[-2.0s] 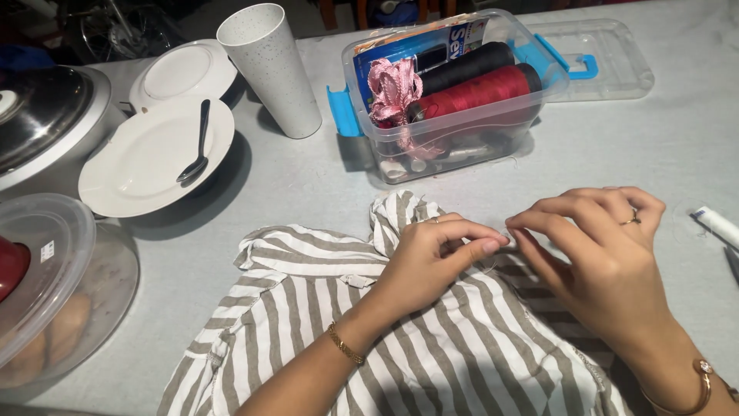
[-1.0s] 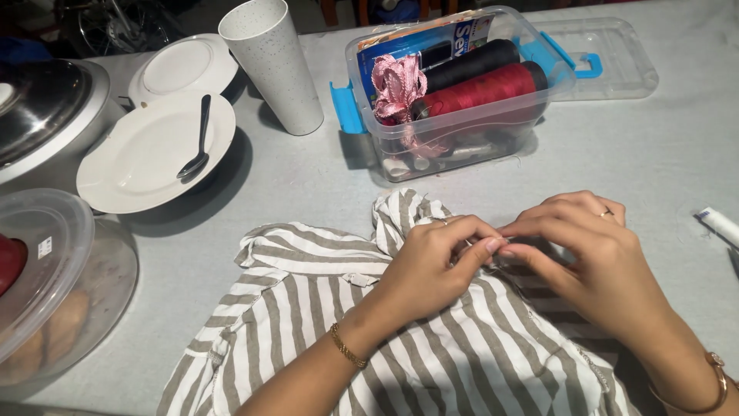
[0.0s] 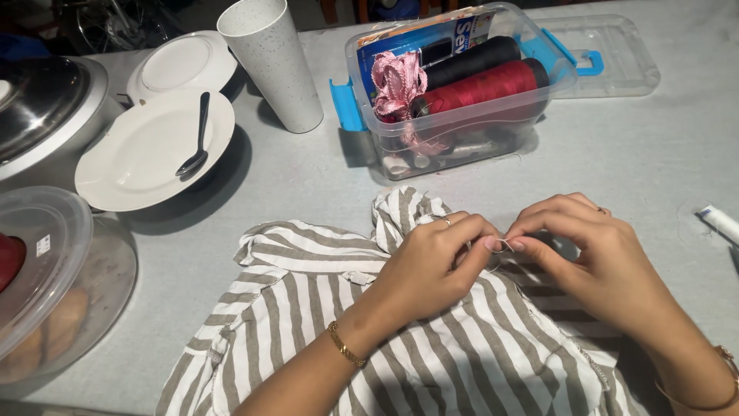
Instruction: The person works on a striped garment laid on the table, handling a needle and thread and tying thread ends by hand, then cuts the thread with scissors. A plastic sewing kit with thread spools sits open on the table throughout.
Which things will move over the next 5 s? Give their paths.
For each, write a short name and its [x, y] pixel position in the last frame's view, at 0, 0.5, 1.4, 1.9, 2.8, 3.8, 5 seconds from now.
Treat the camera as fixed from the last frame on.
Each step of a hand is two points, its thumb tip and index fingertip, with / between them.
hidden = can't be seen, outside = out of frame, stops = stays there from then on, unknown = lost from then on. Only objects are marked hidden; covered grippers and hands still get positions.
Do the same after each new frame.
needle with white thread: [502, 246] [504, 245] [503, 231] [500, 223] [506, 221] [505, 237] [515, 237]
left hand: [491, 242]/[493, 246] [496, 248]/[497, 249] [490, 232]/[493, 230] [482, 226]/[482, 234] [473, 237]/[468, 233] [499, 241]/[496, 234] [512, 259]/[501, 234]
right hand: [514, 249]/[514, 238] [517, 252]/[518, 235] [520, 242]/[518, 224] [527, 231]/[525, 217] [548, 223]/[544, 208] [514, 251]/[510, 227] [527, 245]/[527, 232]

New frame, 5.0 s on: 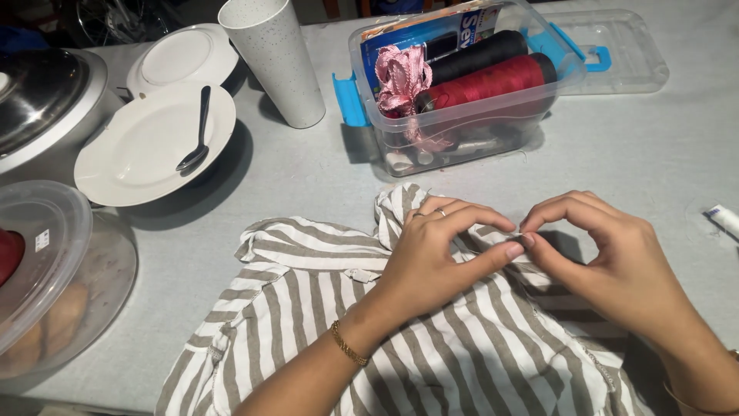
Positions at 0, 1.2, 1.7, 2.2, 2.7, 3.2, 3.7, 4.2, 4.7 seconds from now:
needle with white thread: [518, 236] [514, 233] [515, 232] [512, 232] [511, 232] [514, 230] [514, 225] [518, 224] [531, 219]
left hand: [516, 258]/[505, 232] [506, 244]/[500, 235] [510, 250]/[505, 235] [503, 241]/[498, 236] [505, 244]/[498, 239] [505, 241]/[498, 236] [498, 233]/[494, 230] [496, 233]/[493, 231] [504, 240]/[500, 237]
right hand: [531, 244]/[531, 231] [526, 243]/[523, 233] [528, 243]/[525, 233] [527, 242]/[528, 222] [527, 239]/[525, 225] [531, 234]/[531, 223] [536, 232]/[539, 221] [539, 228]/[545, 217] [563, 212]/[567, 201]

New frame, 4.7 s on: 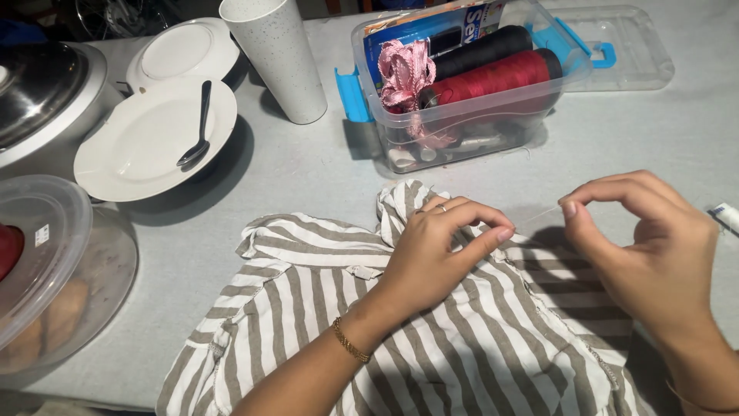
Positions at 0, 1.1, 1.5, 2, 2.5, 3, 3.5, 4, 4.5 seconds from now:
needle with white thread: [536, 216] [517, 233] [516, 233] [506, 230] [507, 235] [509, 237] [511, 237] [515, 232] [515, 232]
right hand: [569, 209]/[573, 198] [525, 238]/[528, 227] [524, 242]/[528, 228] [520, 247]/[524, 228] [519, 241]/[529, 228] [517, 243]/[538, 232] [524, 239]/[534, 219] [528, 242]/[527, 227] [527, 242]/[523, 230]

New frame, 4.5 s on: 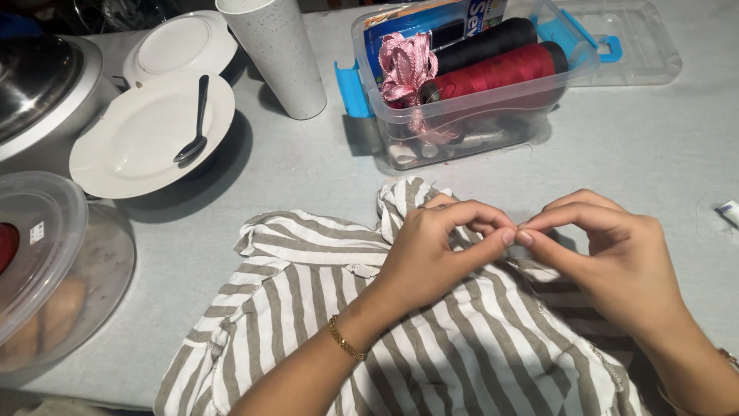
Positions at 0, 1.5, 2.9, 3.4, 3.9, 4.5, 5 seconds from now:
needle with white thread: [517, 230] [515, 229] [530, 217] [533, 216] [554, 202] [533, 216] [523, 222]
left hand: [513, 243]/[511, 231] [512, 241]/[508, 230] [503, 235]/[502, 228] [503, 234]/[501, 227] stops
right hand: [530, 240]/[526, 227] [529, 237]/[525, 224] [559, 219]/[559, 208] [565, 213]/[563, 204] [611, 187]/[611, 184] [595, 190]/[585, 164] [543, 221]/[544, 205]

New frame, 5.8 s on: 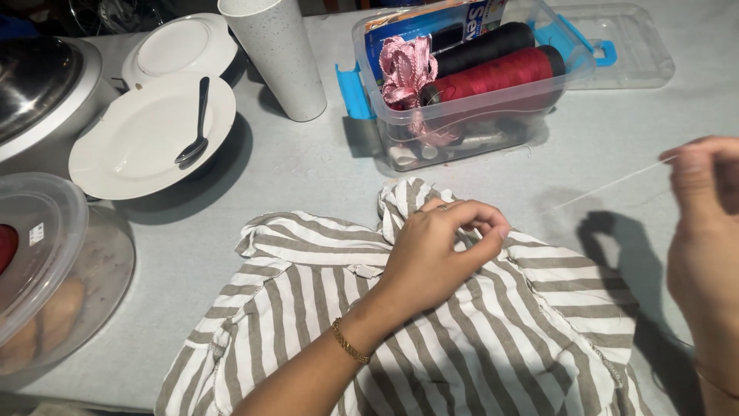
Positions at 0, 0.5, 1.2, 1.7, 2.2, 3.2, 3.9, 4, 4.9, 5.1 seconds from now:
grey and white striped garment: [401, 320] [401, 320] [401, 320] [401, 320] [401, 320] [401, 320] [404, 300] [405, 298] [437, 296] [426, 301]
needle with white thread: [612, 181] [569, 180] [470, 181] [471, 281] [533, 253] [710, 284] outside stops
left hand: [503, 234]/[504, 232] [445, 201]/[454, 226] [386, 151]/[374, 176] [462, 205]/[449, 231] [468, 194]/[511, 216] [514, 250]/[530, 256] [501, 263]/[507, 250] [501, 264]/[513, 244] [569, 238]/[563, 228] [580, 319]/[576, 306]

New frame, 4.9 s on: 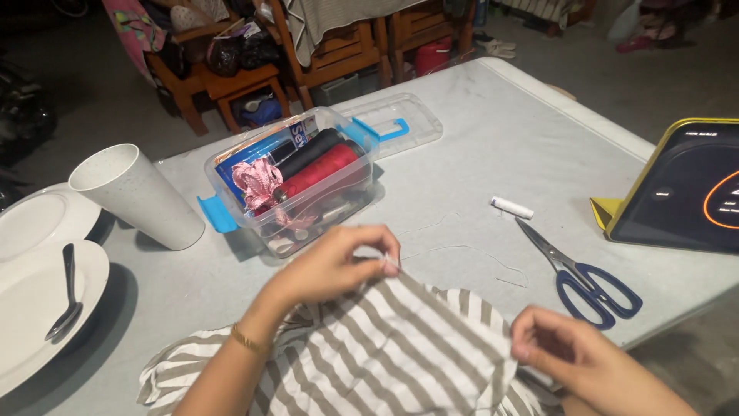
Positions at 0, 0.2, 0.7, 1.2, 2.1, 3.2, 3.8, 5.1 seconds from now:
grey and white striped garment: [360, 352] [352, 362] [335, 369] [342, 355] [348, 359] [396, 316] [391, 362] [396, 362]
left hand: [390, 270]/[388, 264] [410, 325]/[408, 317] [378, 344]/[379, 335] [365, 265]/[383, 233] [373, 267]/[381, 251] [368, 196]/[378, 181] [360, 295]/[367, 281] [333, 287]/[342, 267]
right hand: [511, 347]/[515, 350] [486, 335]/[487, 334] [423, 332]/[432, 326] [438, 334]/[436, 324] [447, 336]/[450, 315] [503, 245]/[526, 221] [459, 305]/[454, 290] [472, 302]/[464, 282]

